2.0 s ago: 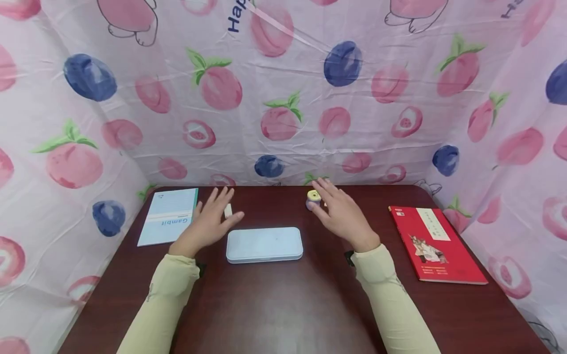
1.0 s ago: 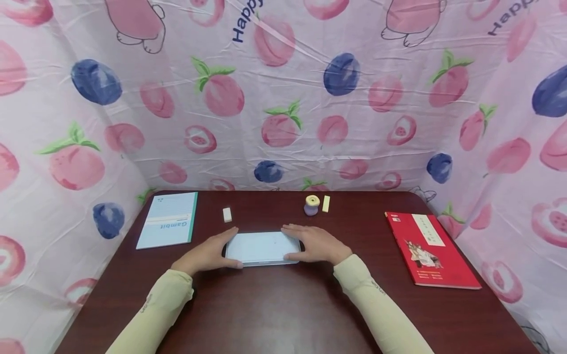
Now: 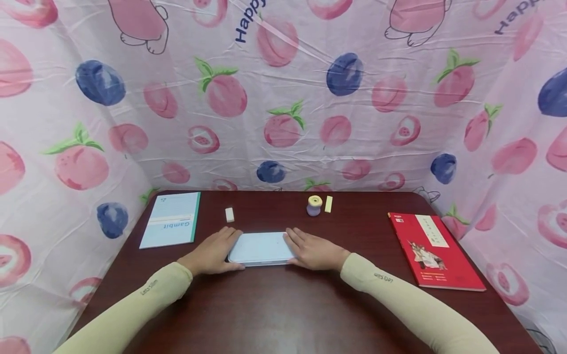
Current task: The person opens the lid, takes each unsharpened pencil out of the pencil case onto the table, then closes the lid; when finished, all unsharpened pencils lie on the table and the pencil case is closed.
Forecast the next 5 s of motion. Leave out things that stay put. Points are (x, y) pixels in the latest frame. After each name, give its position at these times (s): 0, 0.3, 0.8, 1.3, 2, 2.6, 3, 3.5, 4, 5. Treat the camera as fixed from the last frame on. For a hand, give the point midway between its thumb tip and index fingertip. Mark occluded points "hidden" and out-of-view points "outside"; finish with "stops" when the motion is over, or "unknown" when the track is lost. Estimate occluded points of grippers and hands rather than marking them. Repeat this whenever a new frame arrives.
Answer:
light blue pencil case: (262, 248) (262, 248) (265, 246) (267, 236) stops
right hand: (291, 249) (292, 249) (292, 237) (293, 208) (289, 207) (295, 235) (301, 247) stops

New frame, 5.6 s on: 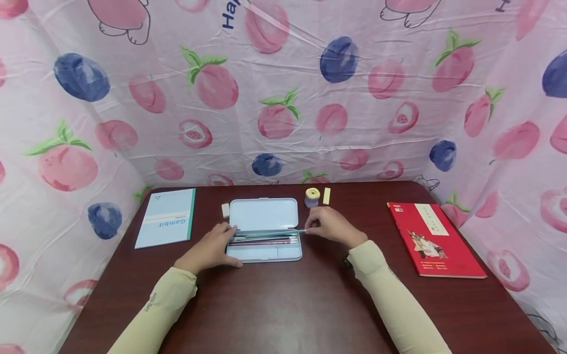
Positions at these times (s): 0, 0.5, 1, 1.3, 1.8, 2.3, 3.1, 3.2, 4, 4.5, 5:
green pencil: (274, 234) (312, 230) (328, 228) stops
right hand: (312, 232) (346, 227) (361, 227) (364, 229) (363, 231) (363, 230) (306, 228) (301, 231) (297, 239) stops

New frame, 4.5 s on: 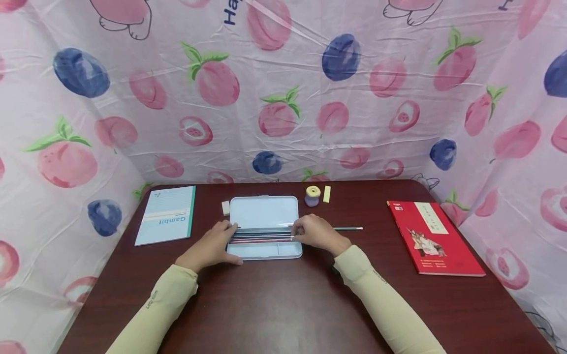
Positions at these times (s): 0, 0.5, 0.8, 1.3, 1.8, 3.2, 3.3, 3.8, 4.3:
black pencil with white lettering: (265, 235) (265, 235) (265, 234) (272, 234) (298, 233) (332, 234) stops
right hand: (298, 238) (299, 239) (299, 239) (307, 235) (332, 230) (366, 234) (366, 234) (366, 236) (354, 223)

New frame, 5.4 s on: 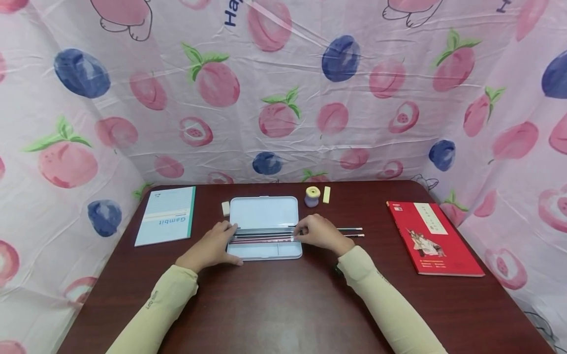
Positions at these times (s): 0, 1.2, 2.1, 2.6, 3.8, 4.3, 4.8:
black and white striped pencil: hidden (265, 234) (265, 235) (265, 234) (319, 233) (333, 237) (335, 240)
right hand: (299, 239) (299, 238) (298, 238) (298, 239) (352, 230) (366, 235) (369, 236)

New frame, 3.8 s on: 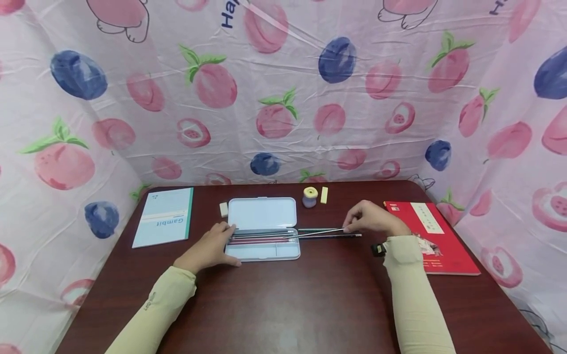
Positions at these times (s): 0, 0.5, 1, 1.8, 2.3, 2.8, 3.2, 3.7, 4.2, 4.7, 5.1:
black and white striped pencil: (317, 233) (330, 237) (332, 240) (332, 245) stops
right hand: (350, 230) (364, 234) (366, 236) (363, 242) (322, 223) (292, 234) (292, 239) stops

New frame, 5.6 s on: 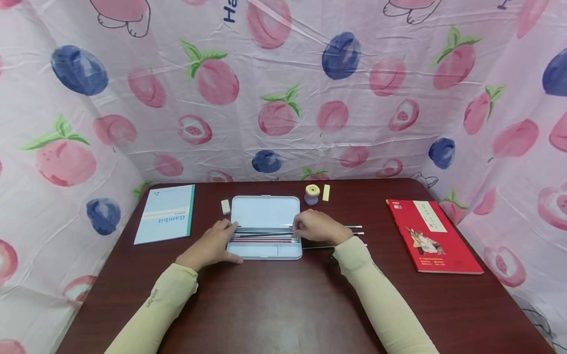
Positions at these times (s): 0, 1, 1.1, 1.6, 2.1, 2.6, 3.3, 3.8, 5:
dark blue pencil: (270, 235) (328, 234) (333, 234) (334, 237) stops
right hand: (300, 233) (363, 235) (367, 236) (369, 237) (365, 240) (347, 228) (300, 238) stops

